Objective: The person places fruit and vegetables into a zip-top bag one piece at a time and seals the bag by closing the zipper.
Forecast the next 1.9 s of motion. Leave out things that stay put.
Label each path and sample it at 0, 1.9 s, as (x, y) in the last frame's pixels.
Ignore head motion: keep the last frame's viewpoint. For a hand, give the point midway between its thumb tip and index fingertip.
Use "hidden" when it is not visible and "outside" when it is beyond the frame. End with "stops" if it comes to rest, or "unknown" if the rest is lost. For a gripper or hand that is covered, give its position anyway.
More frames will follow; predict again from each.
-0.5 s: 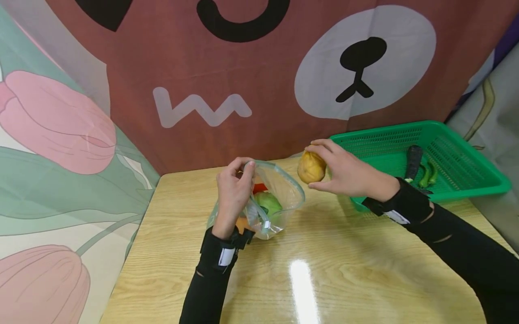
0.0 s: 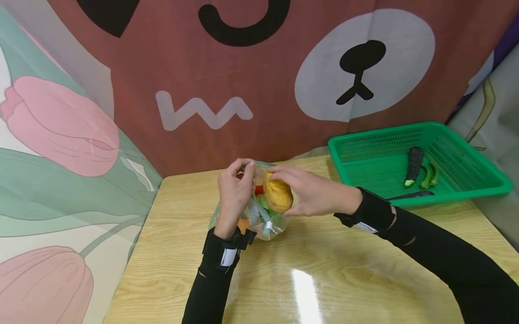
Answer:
right hand: (280, 198) (263, 201)

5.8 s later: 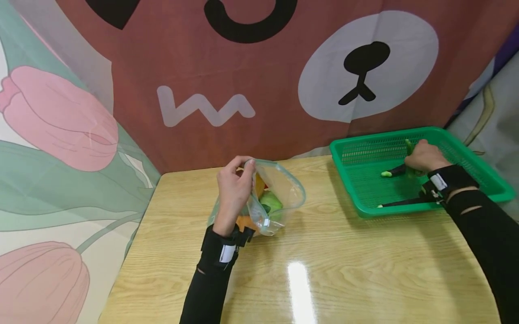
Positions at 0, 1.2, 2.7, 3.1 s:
green chili peppers: (411, 149) (282, 183) hidden hidden
right hand: (417, 156) (279, 172) unknown

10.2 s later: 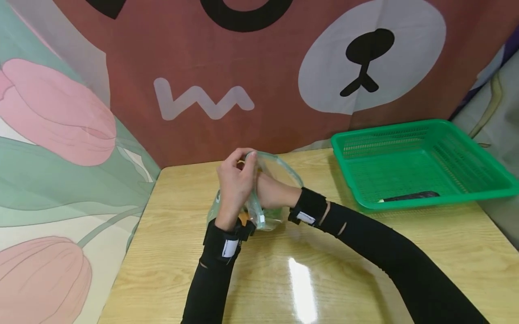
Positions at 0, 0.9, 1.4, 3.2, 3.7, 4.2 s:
dark eggplant with green stem: (412, 196) (412, 196) (412, 196) (384, 183) (376, 163) (361, 155)
right hand: (253, 195) (305, 176) (367, 162) (396, 190) (374, 164) (357, 156)

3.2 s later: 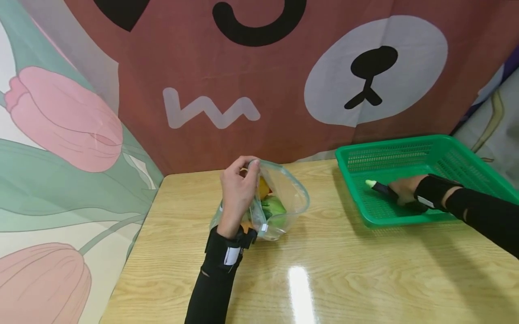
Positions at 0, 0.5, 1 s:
dark eggplant with green stem: (392, 194) (385, 174) (375, 166)
right hand: (400, 201) (379, 174) (363, 166)

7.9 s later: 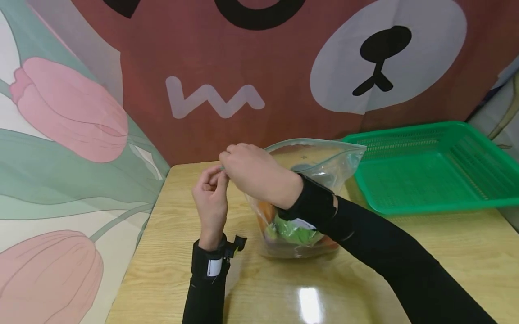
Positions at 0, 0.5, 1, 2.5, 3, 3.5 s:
clear zip-top bag: (302, 193) (296, 205) (295, 207) (295, 205) (296, 205) (288, 198)
right hand: (229, 174) (237, 171) (249, 169) (329, 158) (353, 153) (311, 195)

